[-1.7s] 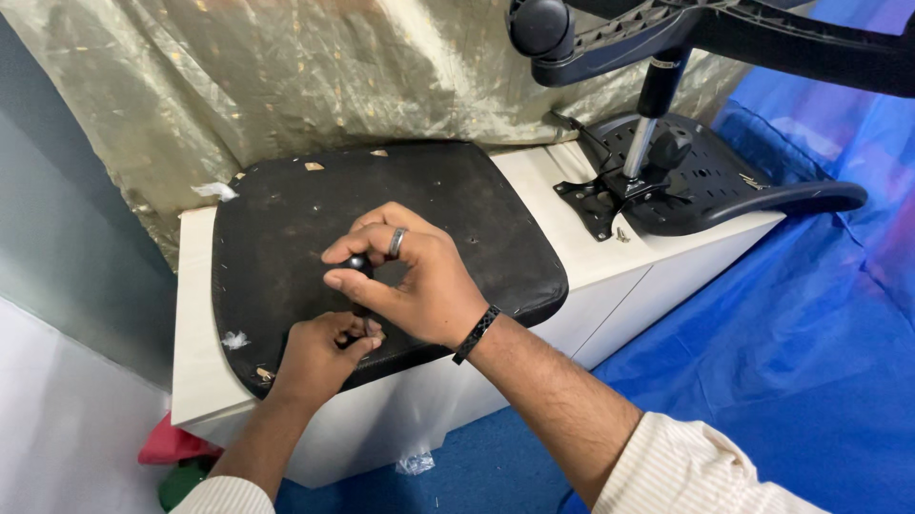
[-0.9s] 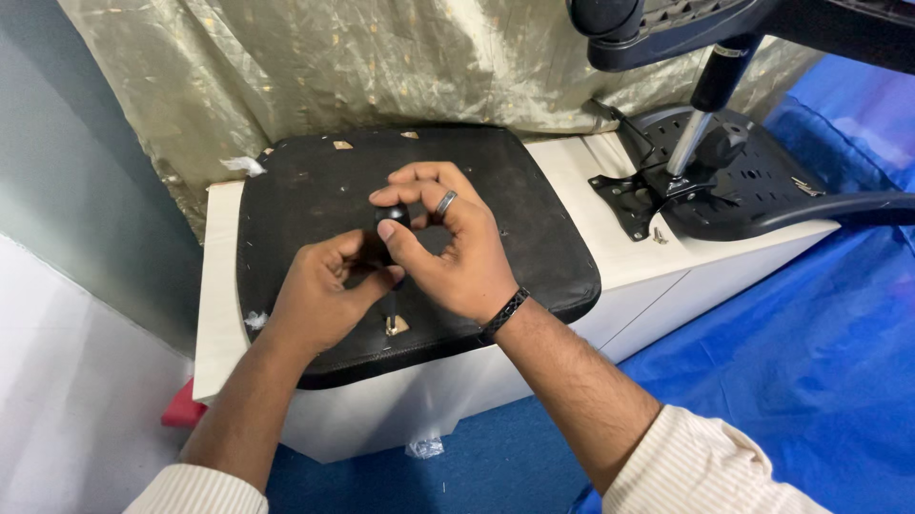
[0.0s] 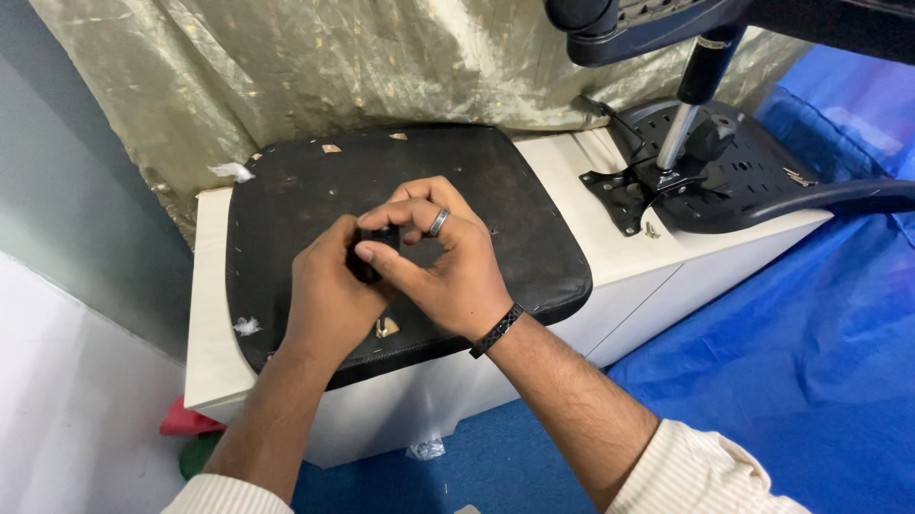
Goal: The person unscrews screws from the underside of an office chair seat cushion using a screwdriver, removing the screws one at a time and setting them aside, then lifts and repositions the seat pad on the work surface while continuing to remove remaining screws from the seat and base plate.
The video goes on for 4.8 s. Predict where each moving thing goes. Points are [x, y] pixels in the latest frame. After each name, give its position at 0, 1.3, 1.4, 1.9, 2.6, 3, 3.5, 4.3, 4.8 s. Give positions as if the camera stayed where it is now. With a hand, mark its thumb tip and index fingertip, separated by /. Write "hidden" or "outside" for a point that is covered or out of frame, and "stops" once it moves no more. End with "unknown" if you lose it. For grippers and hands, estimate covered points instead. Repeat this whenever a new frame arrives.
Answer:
black-handled screwdriver: [376, 263] [383, 244] [395, 244] [391, 242] [399, 251] [396, 244] [394, 243] [390, 243] [393, 250]
left hand: [398, 261]/[377, 242] [406, 264]/[389, 224] [408, 266]/[395, 231] [399, 270]/[389, 256] [411, 266]/[397, 253] [418, 266]/[389, 258] [407, 270]/[382, 253] [408, 260]/[386, 239] [408, 262]/[390, 243]
right hand: [367, 251]/[367, 218] [392, 222]/[383, 197] [403, 220]/[386, 196] [402, 223]/[384, 189] [398, 206]/[383, 186] [404, 200]/[387, 189] [395, 202]/[382, 183] [395, 208]/[379, 193] [383, 217]/[384, 200]

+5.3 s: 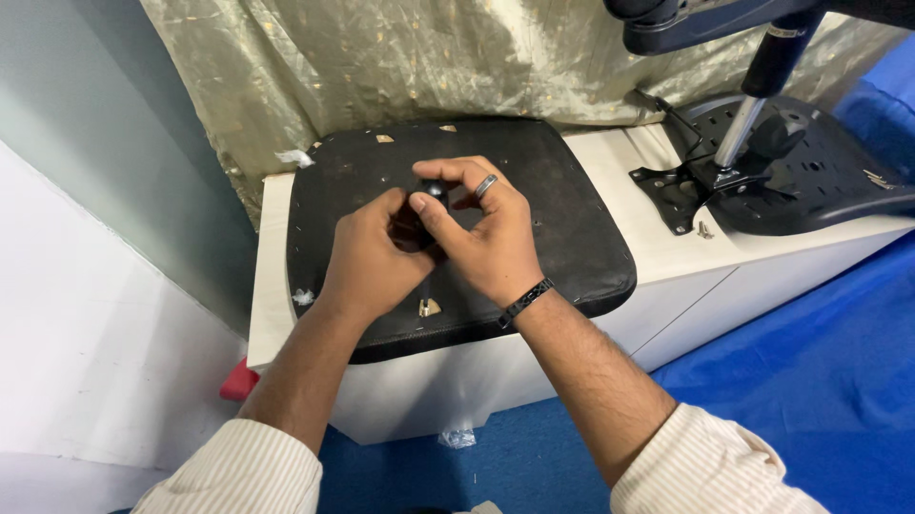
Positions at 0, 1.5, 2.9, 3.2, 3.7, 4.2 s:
black-handled screwdriver: [430, 226] [426, 229] [413, 225] [403, 238] [417, 225] [418, 223]
right hand: [423, 199]/[419, 172] [418, 193]/[414, 175] [416, 194]/[398, 181] [393, 211]/[384, 188] [412, 202]/[407, 176] [418, 194]/[408, 172]

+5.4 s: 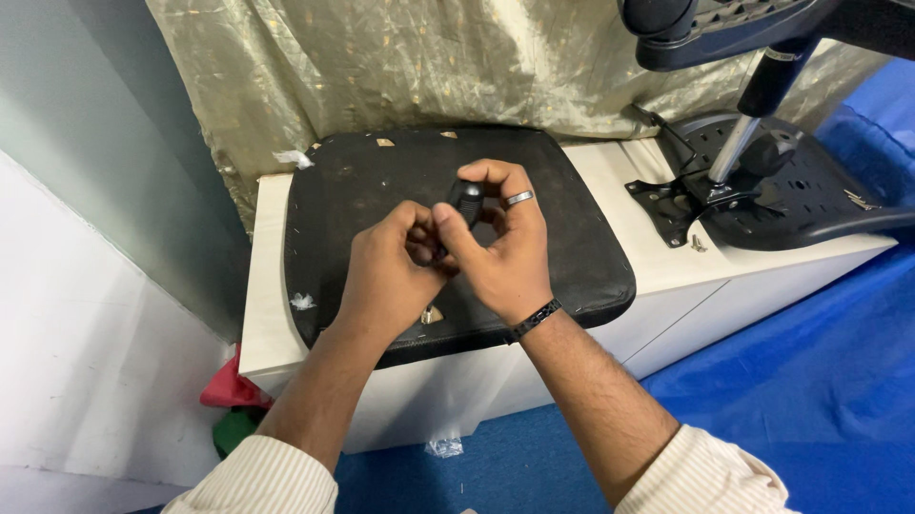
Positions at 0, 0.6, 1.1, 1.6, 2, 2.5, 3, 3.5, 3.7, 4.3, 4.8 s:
black-handled screwdriver: [453, 228] [444, 235] [450, 228] [445, 233] [440, 238] [439, 242] [429, 243] [428, 249] [448, 223] [498, 203] [557, 182]
small metal screw: [427, 314] [427, 316] [429, 316] [429, 314] [425, 313] [427, 315] [429, 316] [429, 312] [424, 318] [444, 266] [441, 273]
left hand: [458, 256]/[437, 235] [456, 252]/[437, 236] [455, 255]/[446, 237] [444, 255]/[434, 244] [442, 256]/[426, 249] [446, 252]/[426, 239] [447, 248]/[421, 234] [448, 249]/[422, 241] [451, 239]/[428, 230] [439, 290]/[430, 258] [438, 276]/[431, 277]
right hand: [448, 209]/[465, 177] [446, 210]/[454, 180] [455, 213]/[455, 178] [446, 212]/[445, 184] [438, 220]/[440, 185] [426, 222]/[428, 188] [423, 223]/[423, 191] [416, 230]/[425, 210] [428, 225]/[440, 171] [499, 180]/[524, 145] [531, 170]/[536, 166]

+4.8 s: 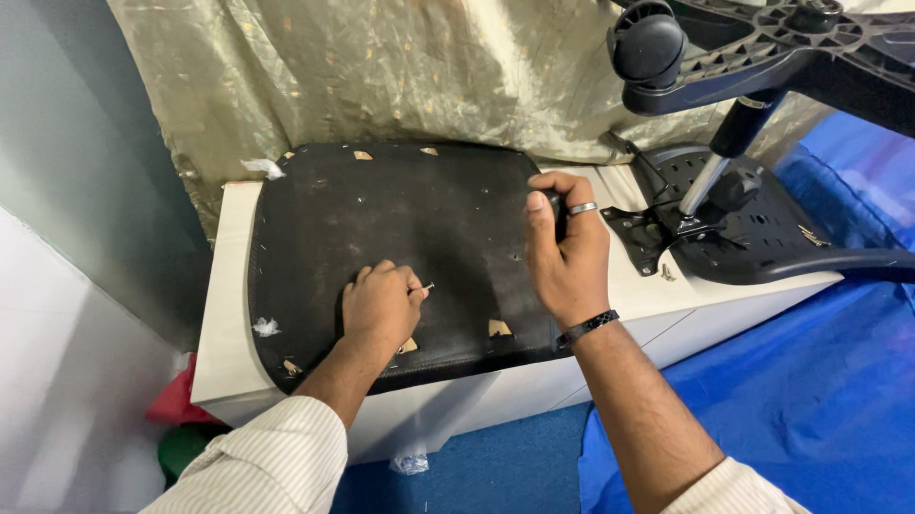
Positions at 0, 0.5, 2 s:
black-handled screwdriver: [555, 211] [522, 255] [668, 295]
small metal screw: [426, 288] [489, 250] [650, 286]
left hand: [423, 292]/[415, 292] [482, 254]/[484, 246] [601, 288]/[589, 264]
right hand: [529, 197]/[534, 192] [499, 248]/[500, 241] [650, 296]/[656, 293]

